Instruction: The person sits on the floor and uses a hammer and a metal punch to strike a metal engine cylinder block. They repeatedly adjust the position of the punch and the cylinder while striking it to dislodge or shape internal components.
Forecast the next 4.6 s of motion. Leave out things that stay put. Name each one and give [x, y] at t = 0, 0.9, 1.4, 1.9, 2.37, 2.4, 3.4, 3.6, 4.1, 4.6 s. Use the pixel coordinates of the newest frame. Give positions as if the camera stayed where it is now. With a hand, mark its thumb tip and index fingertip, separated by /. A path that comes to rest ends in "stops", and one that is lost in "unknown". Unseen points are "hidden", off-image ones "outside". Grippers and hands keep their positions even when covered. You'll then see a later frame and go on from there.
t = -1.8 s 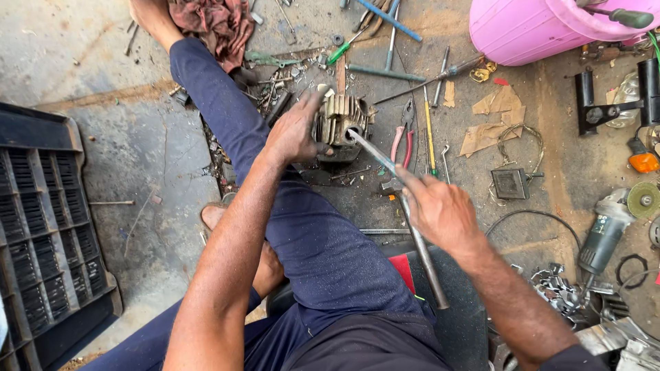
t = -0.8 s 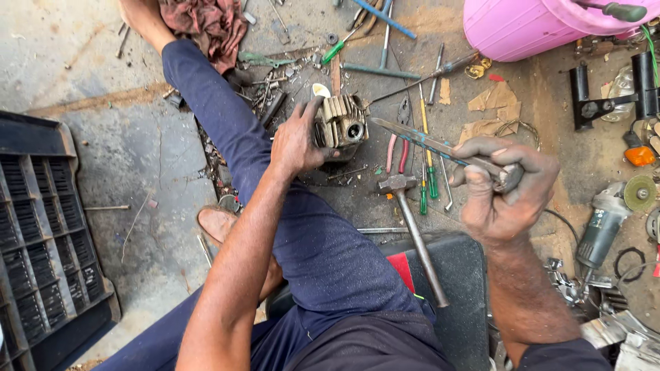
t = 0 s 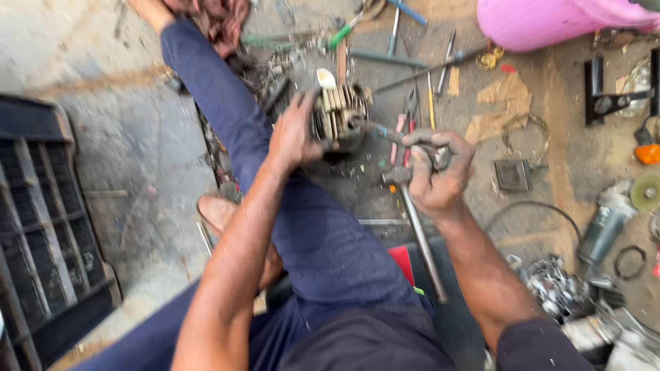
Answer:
finned metal engine cylinder block: [339, 115] [342, 116] [337, 118] [342, 114] [341, 109] [340, 111] [330, 124] [336, 113] [343, 133] [340, 125]
flat steel chisel: [400, 139] [427, 151] [402, 145] [388, 103] [372, 74] [368, 72] [347, 134] [342, 137] [324, 126] [306, 114]
metal-handled hammer: [419, 233] [419, 233] [419, 233] [419, 233] [419, 233] [419, 233] [449, 215] [485, 219] [436, 254] [451, 229]
left hand: [335, 146]/[318, 86] [336, 149]/[316, 90] [333, 150]/[314, 91] [357, 141]/[364, 89] [365, 115]/[362, 97] [364, 115]/[360, 100] [356, 157]/[347, 137] [350, 155]/[349, 133] [349, 166]/[355, 150] [341, 145]/[337, 128]
right hand: [422, 155]/[437, 143] [424, 159]/[441, 150] [408, 146]/[433, 138] [390, 95]/[407, 88] [397, 113]/[417, 93] [402, 121]/[423, 102] [431, 210]/[434, 203] [478, 215]/[464, 199] [429, 249]/[429, 218] [440, 225]/[437, 210]

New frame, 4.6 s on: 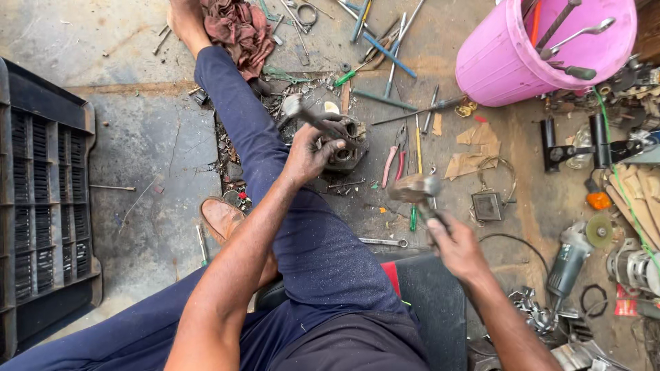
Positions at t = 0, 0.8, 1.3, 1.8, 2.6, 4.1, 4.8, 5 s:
finned metal engine cylinder block: [340, 142] [328, 147] [328, 147] [336, 122] [325, 116] [344, 139] [346, 144] [347, 144]
flat steel chisel: [315, 118] [403, 202] stops
metal-handled hammer: [438, 227] [419, 234] stops
left hand: [343, 144]/[340, 130] [388, 215]/[387, 214] [326, 164]/[336, 106] [329, 145]/[336, 94] [328, 107]/[299, 87] [339, 159]/[327, 104] [342, 159]/[342, 107] [339, 161]/[342, 106]
right hand: [428, 225]/[426, 215] [426, 221]/[428, 215] [394, 218]/[400, 206] [394, 227]/[402, 214] [402, 228]/[413, 213] stops

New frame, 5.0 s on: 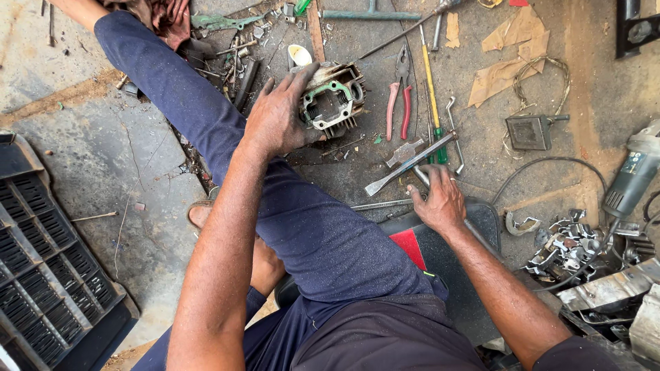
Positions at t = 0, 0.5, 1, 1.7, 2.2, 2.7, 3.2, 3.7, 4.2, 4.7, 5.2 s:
finned metal engine cylinder block: [331, 100] [329, 101] [322, 100] [321, 99] [323, 100] [325, 110] [333, 114] [318, 94] [330, 121] [320, 100] [303, 110]
left hand: [325, 139]/[312, 63] [314, 144]/[310, 59] [310, 133]/[295, 56] [306, 137]/[292, 58] [310, 134]/[295, 61] [311, 149]/[308, 73] [315, 151]/[318, 87] [312, 133]/[326, 100] [305, 142]/[309, 91] [321, 138]/[285, 77] [308, 153]/[265, 73]

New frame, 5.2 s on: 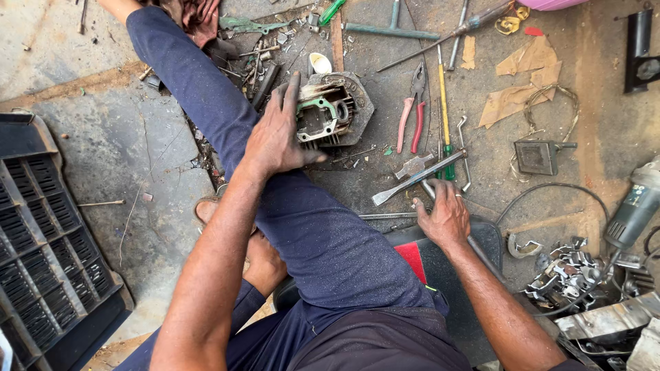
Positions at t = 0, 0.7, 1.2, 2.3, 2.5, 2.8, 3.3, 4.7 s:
finned metal engine cylinder block: [323, 114] [366, 129] [368, 138] [411, 198] [413, 200] [406, 193] [357, 131] [345, 118]
left hand: [322, 156]/[290, 74] [364, 145]/[338, 102] [359, 164]/[335, 109] [381, 228]/[391, 207] [384, 231]/[394, 214] [382, 221]/[388, 204] [366, 145]/[317, 116] [345, 131]/[306, 78]
right hand: [417, 203]/[433, 180] [416, 205]/[432, 181] [414, 204]/[432, 181] [401, 217]/[427, 185] [403, 213]/[424, 183] [406, 216]/[426, 191] [414, 207]/[432, 183] [413, 204]/[429, 181]

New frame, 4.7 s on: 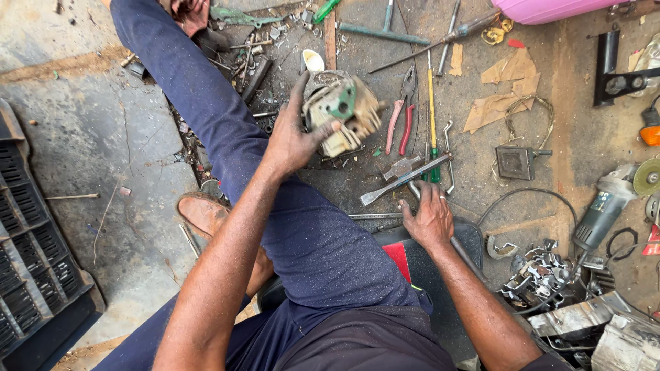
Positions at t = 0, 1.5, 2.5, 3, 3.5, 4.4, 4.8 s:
finned metal engine cylinder block: [343, 114] [328, 106] [319, 101] stops
left hand: [341, 127]/[303, 73] [285, 120]/[313, 55] [303, 128]/[294, 46] [235, 149]/[232, 93] [162, 289]/[155, 192] outside outside
right hand: [404, 203]/[420, 181] [400, 199]/[417, 176] [398, 197]/[412, 174] [394, 192]/[403, 176] [390, 186]/[395, 171] [395, 186]/[401, 169] [388, 188]/[395, 170]

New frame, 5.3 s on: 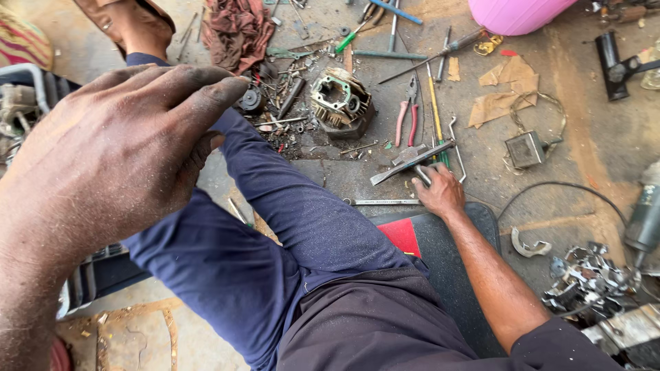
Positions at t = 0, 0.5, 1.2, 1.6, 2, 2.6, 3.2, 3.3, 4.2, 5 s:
metal-handled hammer: [437, 191] [437, 191] [443, 184] [449, 179] [445, 177] [444, 170] [391, 154] stops
thin metal punch rod: [443, 54] [443, 54] [443, 54] [443, 54] [443, 54] [443, 54] [443, 54] [443, 54] [415, 109] [368, 113]
left hand: [214, 144]/[233, 77] [239, 136]/[248, 85] [251, 108]/[248, 92] [248, 110]/[246, 96] [247, 113]/[244, 100] [250, 112]/[246, 98] [251, 109]/[248, 96] [253, 107]/[250, 94] [317, 121]/[315, 104] [330, 110]/[337, 86]
right hand: [416, 182]/[423, 169] [423, 186]/[427, 176] [437, 199]/[445, 184] [451, 196]/[455, 184] [450, 197]/[452, 184] [454, 200]/[452, 182] [437, 121]/[446, 120] [445, 89]/[455, 87] [393, 149]/[396, 141] [353, 116]/[355, 112]

